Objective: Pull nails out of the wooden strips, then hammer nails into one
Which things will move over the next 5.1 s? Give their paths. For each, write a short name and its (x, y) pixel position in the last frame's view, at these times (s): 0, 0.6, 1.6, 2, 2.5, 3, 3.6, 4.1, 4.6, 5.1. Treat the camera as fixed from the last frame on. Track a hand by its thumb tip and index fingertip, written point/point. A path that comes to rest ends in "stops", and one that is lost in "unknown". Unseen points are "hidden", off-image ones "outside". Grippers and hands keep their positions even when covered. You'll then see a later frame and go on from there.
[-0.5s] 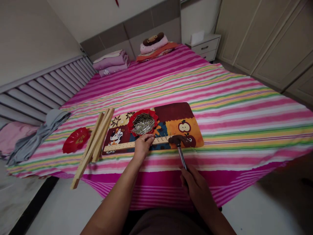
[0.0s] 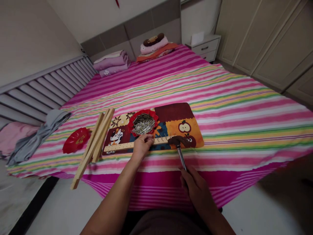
claw hammer: (181, 156) (182, 156) (181, 156) (181, 156) (181, 156) (172, 153) (182, 152) (180, 152) (181, 154) (180, 155)
small steel nail: hidden hidden hidden hidden hidden hidden hidden hidden (139, 131) (146, 139)
left hand: (152, 138)/(153, 137) (151, 133)/(153, 132) (153, 139)/(150, 140) (153, 140)/(152, 140) (153, 140)/(152, 140) (154, 141)/(154, 142) (142, 135)/(143, 134) (143, 130)/(144, 131) (142, 130)/(139, 129) (148, 140)/(147, 139)
right hand: (181, 168)/(182, 178) (181, 167)/(182, 177) (181, 168)/(182, 179) (181, 168)/(182, 178) (180, 169)/(181, 178) (173, 163)/(172, 169) (181, 163)/(180, 172) (180, 164)/(181, 172) (181, 166)/(180, 175) (181, 167)/(181, 177)

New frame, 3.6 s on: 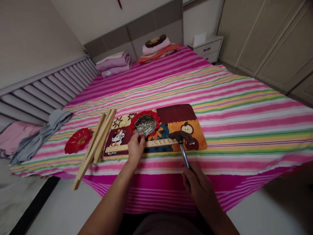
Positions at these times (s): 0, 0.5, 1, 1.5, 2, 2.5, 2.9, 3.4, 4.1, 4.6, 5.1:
claw hammer: (184, 155) (183, 155) (183, 157) (183, 158) (182, 158) (180, 158) (179, 158) (172, 155) (179, 155) (181, 158) (180, 158)
small steel nail: hidden hidden (141, 133) (148, 141) (149, 143) (152, 140) (152, 140) (150, 141) hidden hidden hidden
small steel nail: hidden hidden hidden hidden hidden hidden hidden hidden (140, 128) (142, 138) (148, 142)
left hand: (143, 137)/(145, 136) (144, 132)/(146, 133) (144, 132)/(141, 131) (150, 142)/(148, 141) (149, 144)/(148, 144) (153, 139)/(151, 140) (152, 140)/(151, 141) (149, 141)/(149, 139) (140, 128)/(140, 127) (144, 138)/(141, 137) (149, 142)/(148, 142)
right hand: (184, 167)/(183, 176) (183, 167)/(183, 176) (183, 170)/(183, 178) (184, 171)/(184, 181) (182, 169)/(183, 180) (180, 169)/(182, 179) (178, 169)/(180, 181) (173, 164)/(172, 173) (179, 167)/(180, 177) (181, 169)/(181, 178) (180, 169)/(181, 179)

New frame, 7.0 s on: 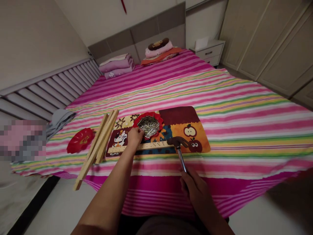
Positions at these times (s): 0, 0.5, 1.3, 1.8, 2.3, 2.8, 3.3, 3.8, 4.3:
claw hammer: (181, 159) (181, 161) (180, 161) (178, 160) (175, 159) (176, 160) (179, 160) (179, 162) (177, 162)
small steel nail: hidden (140, 131) (147, 141) (150, 142) hidden hidden hidden hidden hidden
small steel nail: hidden hidden hidden hidden hidden hidden (141, 129) (142, 137) (147, 143)
left hand: (142, 132)/(143, 133) (142, 131)/(140, 130) (150, 141)/(148, 140) (150, 142)/(150, 141) (142, 140)/(144, 138) (145, 133)/(145, 135) (143, 128)/(141, 130) (144, 136)/(141, 138) (148, 143)/(146, 144)
right hand: (181, 171)/(182, 181) (182, 173)/(182, 182) (181, 173)/(180, 182) (179, 173)/(179, 182) (175, 170)/(176, 181) (177, 172)/(177, 181) (180, 173)/(180, 181) (179, 174)/(179, 184) (177, 174)/(177, 183)

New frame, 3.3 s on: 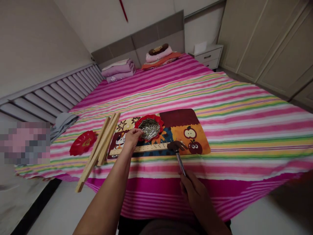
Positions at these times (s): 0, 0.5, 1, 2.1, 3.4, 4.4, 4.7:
claw hammer: (180, 162) (180, 164) (177, 163) (170, 156) (178, 160) (177, 162) (174, 160)
small steel nail: (142, 131) (144, 139) (148, 145) (150, 145) hidden hidden hidden
left hand: (145, 131)/(143, 132) (145, 138)/(143, 140) (149, 145)/(147, 146) (150, 146)/(150, 147) (149, 135)/(146, 136) (145, 142)/(142, 143) (148, 144)/(146, 144)
right hand: (181, 175)/(180, 183) (180, 176)/(180, 186) (177, 175)/(178, 185) (170, 167)/(167, 171) (178, 173)/(179, 182) (177, 173)/(178, 184) (174, 171)/(177, 183)

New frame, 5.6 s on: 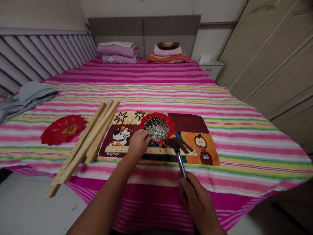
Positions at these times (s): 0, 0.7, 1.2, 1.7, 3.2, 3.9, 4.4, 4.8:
claw hammer: (180, 163) (189, 163) (185, 165) (184, 164) (178, 166) (181, 165) (181, 166) (178, 166)
small steel nail: hidden hidden (148, 146) (152, 146) (157, 148) hidden hidden hidden
left hand: (149, 137)/(152, 136) (150, 130)/(152, 132) (150, 146)/(147, 147) (151, 148)/(152, 150) (155, 149)/(158, 150) (155, 134)/(156, 134) (152, 133)/(155, 135) (150, 131)/(151, 131)
right hand: (181, 175)/(177, 179) (188, 174)/(183, 175) (184, 177)/(179, 178) (183, 177)/(179, 178) (177, 177)/(177, 187) (180, 177)/(179, 186) (180, 178)/(178, 186) (178, 179)/(176, 186)

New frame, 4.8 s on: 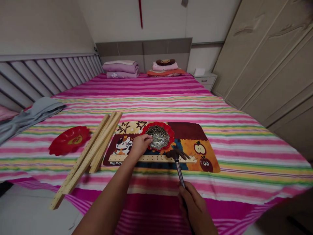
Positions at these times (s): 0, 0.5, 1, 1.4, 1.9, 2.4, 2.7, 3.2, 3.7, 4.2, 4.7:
small steel nail: (152, 138) (149, 137) (150, 151) (151, 153) (152, 153) (150, 154) hidden hidden hidden hidden hidden
small steel nail: hidden hidden hidden hidden hidden hidden hidden (151, 139) (137, 156) (140, 160) (151, 155)
left hand: (152, 139)/(153, 140) (151, 137)/(150, 137) (150, 150)/(147, 150) (152, 153)/(150, 152) (151, 154)/(152, 155) (149, 155)/(151, 153) (149, 145)/(152, 145) (149, 140)/(152, 140) (136, 155)/(136, 156) (138, 162)/(139, 163) (152, 156)/(150, 156)

